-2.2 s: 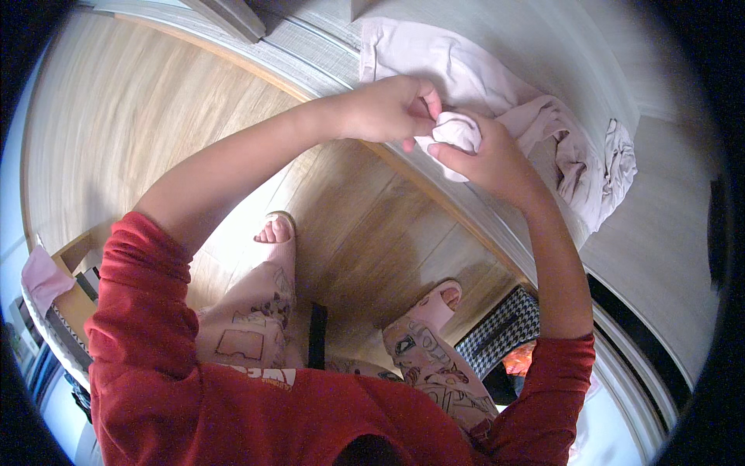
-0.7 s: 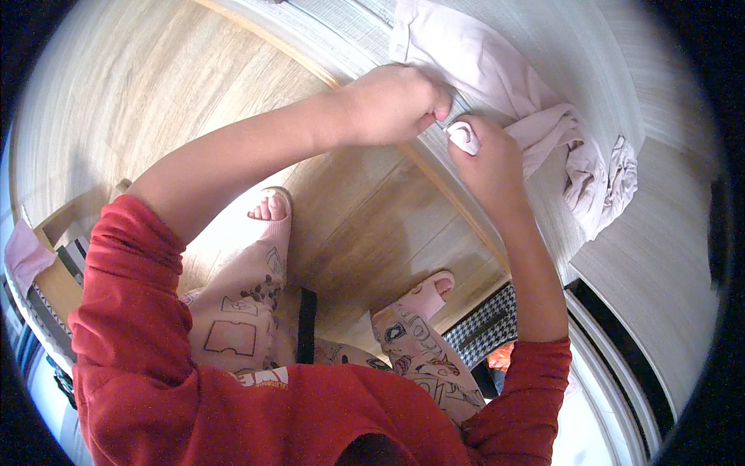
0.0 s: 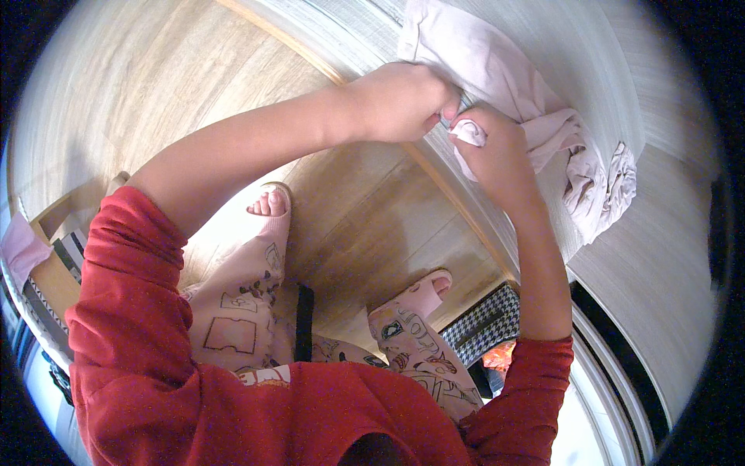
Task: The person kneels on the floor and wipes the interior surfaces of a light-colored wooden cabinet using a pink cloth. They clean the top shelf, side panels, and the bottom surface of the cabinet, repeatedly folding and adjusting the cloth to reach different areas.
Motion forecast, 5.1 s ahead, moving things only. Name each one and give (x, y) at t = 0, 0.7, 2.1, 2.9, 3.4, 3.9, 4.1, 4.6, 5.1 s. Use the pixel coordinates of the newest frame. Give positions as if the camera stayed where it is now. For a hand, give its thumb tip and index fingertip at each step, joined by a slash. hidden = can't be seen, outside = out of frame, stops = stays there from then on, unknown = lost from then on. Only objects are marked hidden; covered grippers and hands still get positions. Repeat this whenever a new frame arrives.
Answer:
pale pink cloth: (533, 105) (536, 108) (557, 143) (550, 151) (551, 149) (546, 156) (545, 159) (546, 162) (550, 163)
left hand: (435, 116)/(444, 113) (440, 123)/(438, 121) (453, 135)/(448, 120) (474, 141)/(487, 137) (449, 128)/(457, 123) (470, 145)/(490, 141) (470, 145)/(488, 141) (470, 146)/(487, 137) (472, 154)/(497, 148)
right hand: (456, 130)/(461, 122) (469, 142)/(475, 122) (475, 155)/(480, 138) (471, 156)/(477, 139) (482, 165)/(488, 146) (485, 171)/(491, 156) (483, 175)/(489, 163) (482, 173)/(483, 157) (482, 170)/(485, 149)

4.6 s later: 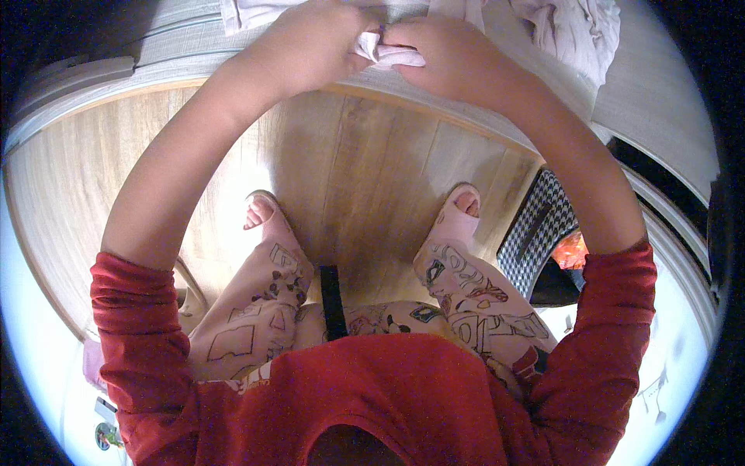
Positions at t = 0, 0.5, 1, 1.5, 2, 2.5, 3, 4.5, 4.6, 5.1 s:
pale pink cloth: (463, 9) (468, 7) outside outside outside outside outside outside outside outside
left hand: (357, 52)/(371, 31) (362, 58)/(387, 32) (323, 44)/(331, 30) (297, 106)/(316, 69) (234, 215)/(237, 205) (238, 218)/(240, 214) (240, 225)/(241, 223) (223, 286)/(221, 279) (223, 283)/(221, 276) (228, 267)/(227, 259)
right hand: (402, 68)/(394, 51) (401, 65)/(391, 42) (352, 58)/(345, 33) (342, 51)/(339, 34) (343, 51)/(337, 45) (349, 50)/(344, 42) (307, 43)/(297, 40) (157, 52)/(153, 51) (170, 49)/(164, 50) (401, 63)/(389, 56)

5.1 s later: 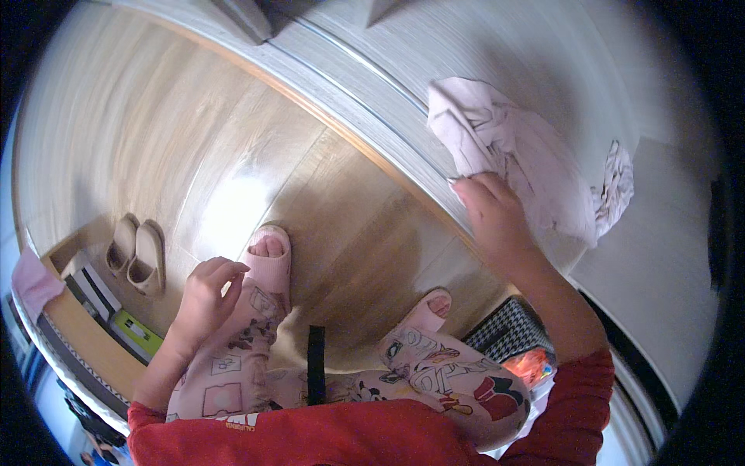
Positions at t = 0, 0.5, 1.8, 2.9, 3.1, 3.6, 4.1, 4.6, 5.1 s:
pale pink cloth: (530, 157) (547, 183) (536, 215) (503, 209) (502, 205) (504, 200) (520, 219) (524, 224) (542, 236)
left hand: (238, 279)/(242, 271) (481, 208)/(497, 207) (471, 200)/(476, 192) (455, 229)/(471, 220) (471, 230)/(476, 224) (483, 187)/(493, 183) (507, 214)/(522, 213) (504, 226)/(518, 230) (519, 252)/(536, 250)
right hand: (467, 195)/(462, 185) (501, 222)/(500, 205) (480, 204)/(495, 176) (511, 232)/(519, 211) (513, 241)/(528, 216) (489, 231)/(488, 225) (507, 262)/(506, 249) (547, 313)/(547, 305) (539, 322)/(546, 308)

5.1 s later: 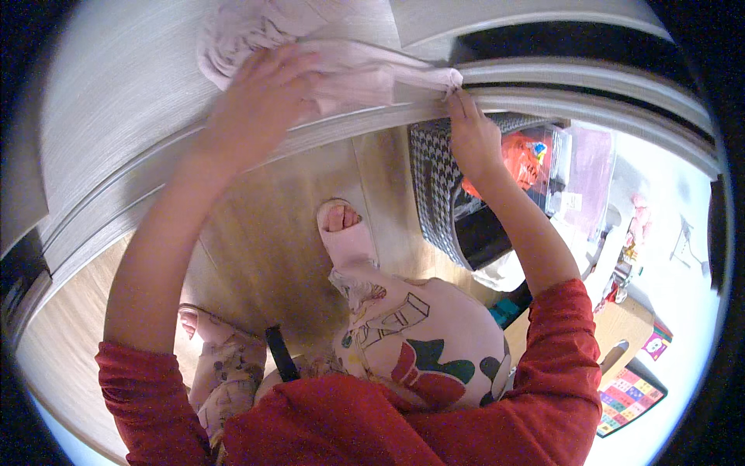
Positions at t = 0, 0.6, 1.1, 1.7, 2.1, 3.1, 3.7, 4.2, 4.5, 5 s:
pale pink cloth: (326, 56) (314, 52) (231, 65) (229, 83) (225, 90) (342, 51) (278, 62) (191, 93) (172, 100) (126, 126)
left hand: (303, 108)/(321, 80) (271, 73)/(292, 60) (172, 83)/(195, 65) (201, 96)/(211, 64) (184, 102)/(193, 73) (129, 128)/(138, 103) (223, 60)/(234, 48) (138, 118)/(147, 104) (95, 162)/(101, 147) (60, 276)/(60, 272)
right hand: (461, 121)/(452, 100) (448, 120)/(434, 102) (344, 129)/(330, 118) (281, 133)/(283, 124) (308, 124)/(306, 114) (459, 98)/(461, 91) (309, 123)/(305, 116) (238, 147)/(233, 142) (194, 173)/(190, 163) (88, 247)/(85, 234)

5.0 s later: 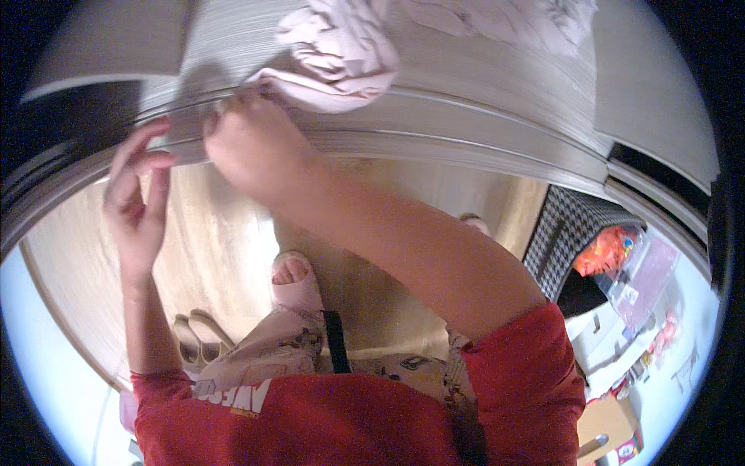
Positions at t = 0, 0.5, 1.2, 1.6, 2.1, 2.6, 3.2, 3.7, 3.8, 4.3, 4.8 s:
pale pink cloth: (355, 47) (355, 8) (298, 11) (274, 12) (243, 12) (224, 7) (325, 1) (466, 70) (467, 68) (517, 176) (520, 203)
left hand: (166, 165)/(173, 160) (127, 226)/(130, 225) (189, 208)/(181, 193) (178, 175)/(175, 155) (133, 176)/(139, 153) (178, 209)/(168, 194) (214, 124)/(208, 86) (237, 51)/(237, 31) (228, 47)/(226, 29) (484, 362)/(489, 353) (472, 60)/(458, 33)
right hand: (226, 148)/(228, 131) (144, 161)/(142, 151) (215, 135)/(207, 136) (200, 118)/(194, 124) (184, 162)/(177, 123) (211, 191)/(180, 147) (544, 257)/(551, 232) (657, 336)/(661, 311) (658, 328)/(660, 299) (528, 360)/(551, 333) (510, 437)/(496, 430)

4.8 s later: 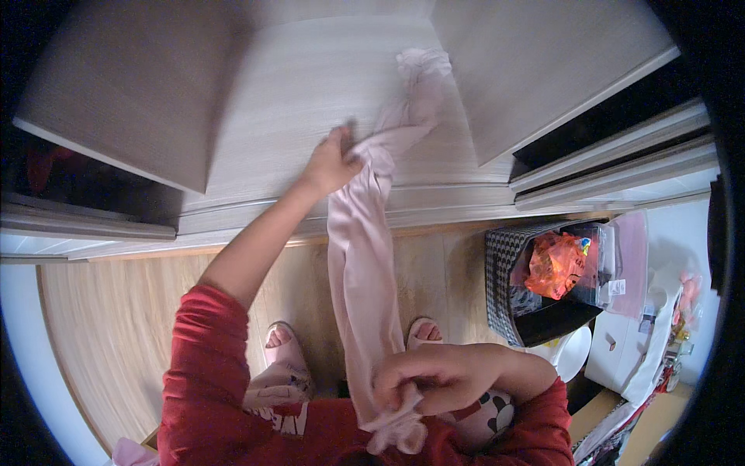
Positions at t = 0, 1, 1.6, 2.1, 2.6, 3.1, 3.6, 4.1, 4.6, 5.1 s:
pale pink cloth: (363, 221) (530, 272) (403, 286) (291, 307) (253, 337) (274, 392) (241, 410) (235, 349) (215, 323) (187, 259)
left hand: (358, 163)/(349, 150) (428, 131)/(433, 121) (177, 161)/(190, 168) unknown

